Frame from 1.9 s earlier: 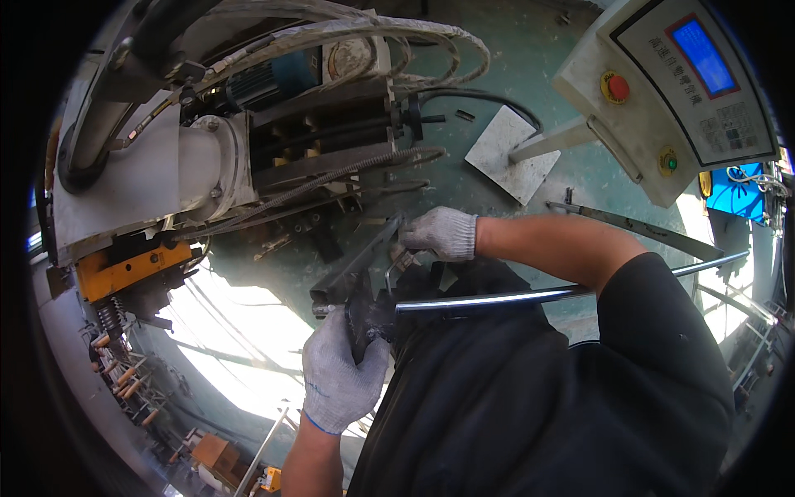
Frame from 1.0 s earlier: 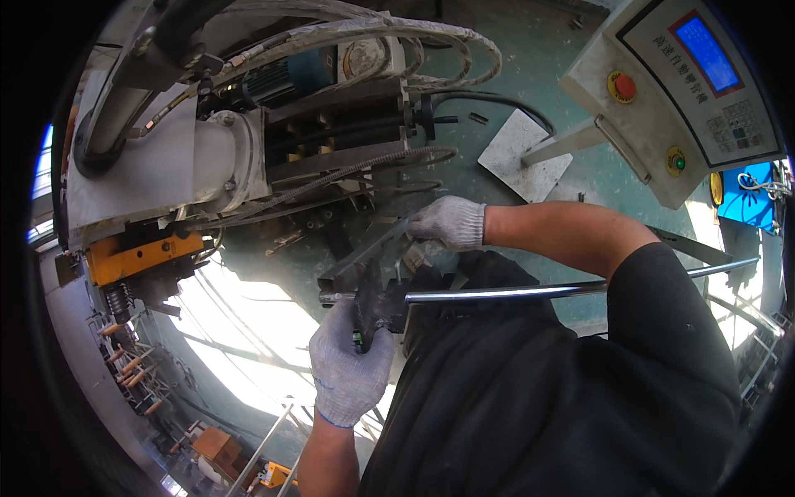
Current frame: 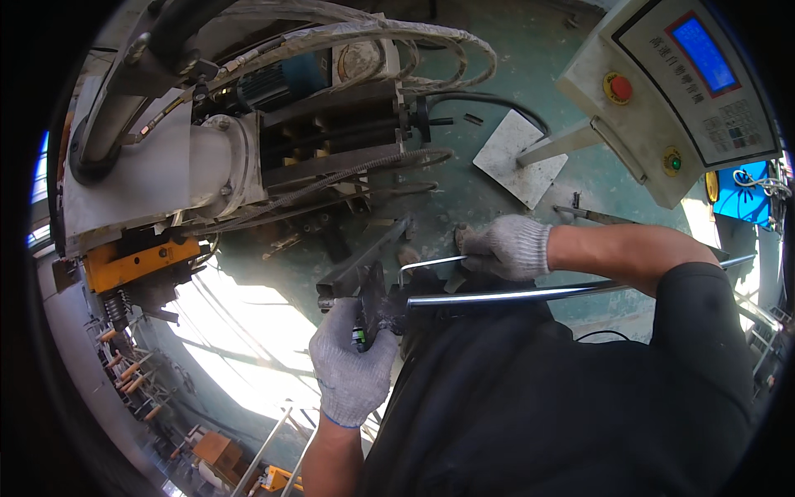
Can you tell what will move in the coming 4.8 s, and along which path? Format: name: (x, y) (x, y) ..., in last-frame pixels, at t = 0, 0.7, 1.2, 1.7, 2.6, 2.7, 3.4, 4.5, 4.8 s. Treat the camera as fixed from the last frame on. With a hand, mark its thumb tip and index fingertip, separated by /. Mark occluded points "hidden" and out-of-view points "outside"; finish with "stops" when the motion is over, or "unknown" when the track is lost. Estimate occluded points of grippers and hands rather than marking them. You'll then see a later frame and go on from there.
silver L-shaped hex key: (431, 261) (462, 295) stops
green and black tape measure: (359, 337) (320, 366) (227, 370) (183, 368) (133, 319) (133, 318) (141, 301) (146, 302) (148, 283)
dark metal stop plate with collar: (378, 306) (378, 324) stops
left hand: (384, 325)/(376, 313) (351, 379)/(322, 341) (286, 400)/(276, 375) (194, 362)/(194, 361) (144, 303)/(143, 299) (142, 303)/(140, 299) (146, 293)/(146, 295) (154, 309)/(147, 303) (154, 287)/(144, 279)
right hand: (474, 265)/(477, 259) (446, 376)/(442, 374) (275, 402)/(282, 386) (254, 264)/(250, 256) (242, 309)/(244, 307) (248, 303)/(250, 301) (273, 285)/(274, 285) (189, 354)/(198, 350) (239, 374)/(243, 370)

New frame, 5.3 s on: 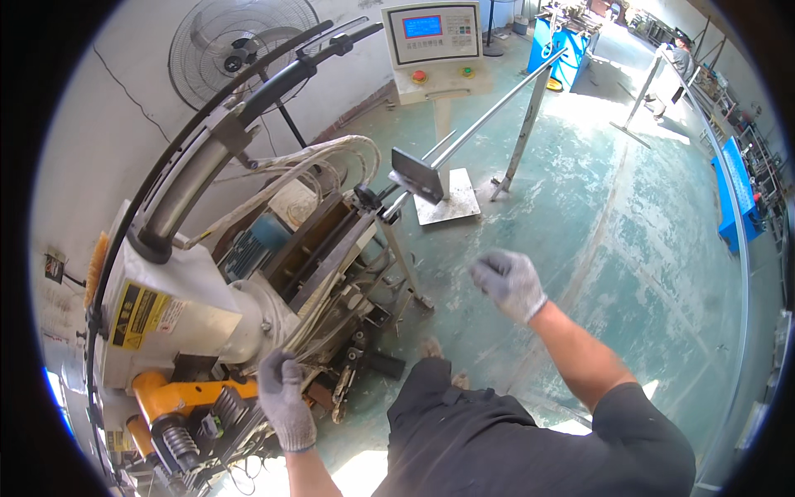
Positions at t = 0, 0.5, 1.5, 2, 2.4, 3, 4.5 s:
silver L-shaped hex key: (439, 145) (429, 148) (421, 185) (416, 217) (417, 216) (415, 215) (421, 200)
left hand: (289, 361)/(284, 353) (381, 205)/(378, 221) (431, 187)/(409, 198) (432, 206)/(405, 205) (427, 196)/(411, 203) stops
right hand: (473, 268)/(474, 271) (453, 142)/(444, 137) (445, 180)/(440, 186) (427, 214)/(418, 218) (428, 212)/(418, 216) (425, 209)/(414, 214) (438, 198)/(433, 199)

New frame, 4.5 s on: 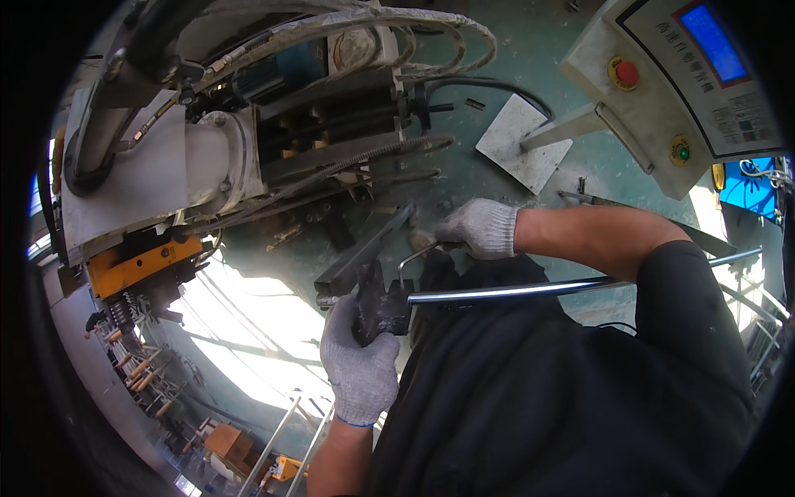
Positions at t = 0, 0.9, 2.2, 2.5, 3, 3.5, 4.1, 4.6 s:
silver L-shaped hex key: (419, 253) (464, 252) (454, 314) stops
green and black tape measure: hidden hidden (140, 325) (139, 377) (149, 383) (140, 394) (137, 367) (128, 346)
dark metal stop plate with collar: (376, 303) (374, 327) stops
left hand: (385, 331)/(374, 301) (319, 342)/(294, 313) (160, 309)/(152, 292) (161, 346)/(166, 323) (185, 350)/(184, 330) (178, 330)/(178, 324) (161, 316)/(159, 307) (151, 300)/(149, 296)
right hand: (453, 249)/(448, 242) (507, 266)/(510, 236) (171, 339)/(165, 325) (165, 349)/(158, 333) (183, 343)/(184, 332) (296, 372)/(295, 370) (247, 318)/(244, 311) (278, 292)/(275, 286)

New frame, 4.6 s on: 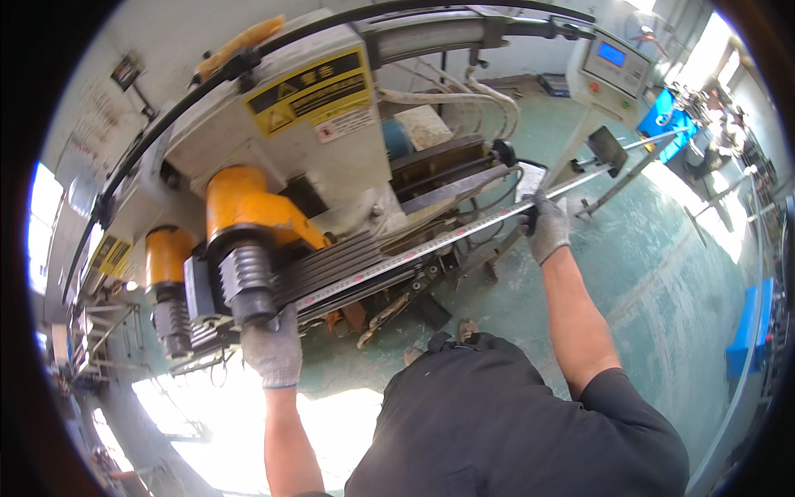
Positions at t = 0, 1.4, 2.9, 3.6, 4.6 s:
silver L-shaped hex key: (620, 138) (620, 138) (620, 138) (620, 138) (585, 170)
green and black tape measure: (276, 321) (272, 321) (296, 273) hidden hidden
left hand: (287, 309)/(270, 315) (296, 303)/(270, 306) (314, 263)/(300, 263) (306, 231)/(287, 241) (609, 165)/(589, 164)
right hand: (541, 189)/(529, 198) (543, 189)/(529, 190) (544, 300)/(537, 304) (635, 145)/(632, 142) (595, 171)/(590, 175)

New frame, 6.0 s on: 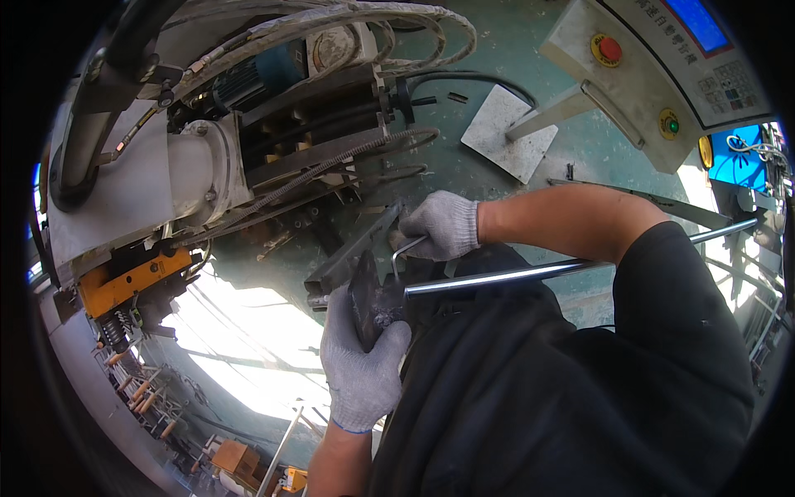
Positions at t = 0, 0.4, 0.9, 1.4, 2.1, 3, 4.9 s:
silver L-shaped hex key: (409, 246) (409, 246) (416, 246) (424, 248) (434, 319) (434, 319) hidden
green and black tape measure: hidden hidden hidden hidden (130, 366) (131, 322) (126, 369)
dark metal stop plate with collar: (370, 301) (372, 301) (371, 301) (375, 295) (365, 326) stops
left hand: (396, 325)/(372, 287) (395, 325)/(372, 287) (397, 324)/(369, 287) (398, 315)/(377, 282) (240, 378)/(218, 372) (144, 316)/(126, 302) (143, 341)/(145, 338)
right hand: (407, 247)/(418, 238) (413, 251)/(423, 240) (445, 249)/(452, 239) (477, 263)/(471, 248) (313, 408)/(297, 414) (143, 316)/(141, 305) (269, 402)/(262, 390)

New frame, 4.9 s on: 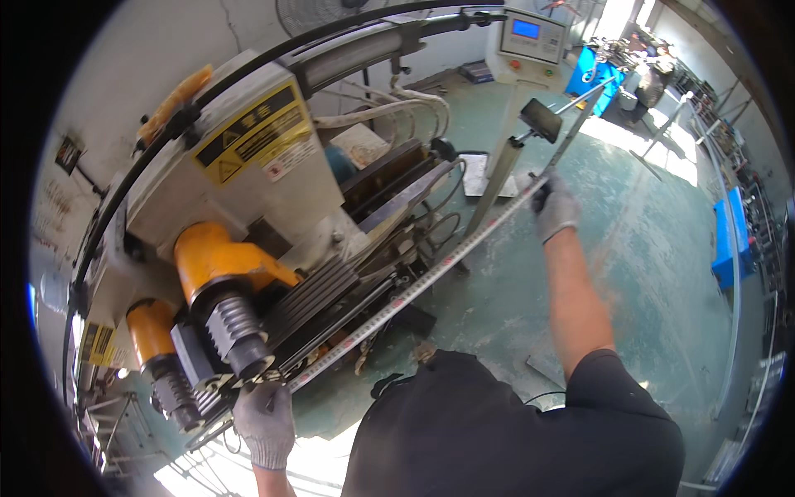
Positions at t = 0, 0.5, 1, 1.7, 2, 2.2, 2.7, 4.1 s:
green and black tape measure: (273, 390) (298, 370) (267, 374) (266, 373) (267, 370) (271, 370) (272, 371) (307, 296)
left hand: (285, 388)/(285, 388) (301, 368)/(300, 368) (266, 366)/(259, 371) (278, 361)/(267, 368) (279, 354)/(270, 360) (281, 356)/(271, 359) (284, 356)/(269, 357) (312, 295)/(289, 280)
right hand: (549, 168)/(538, 180) (428, 239)/(424, 252) (471, 195)/(469, 205) (478, 187)/(477, 198) (478, 182)/(478, 190) (478, 182)/(477, 189) (479, 182)/(478, 187) (487, 330)/(481, 336)

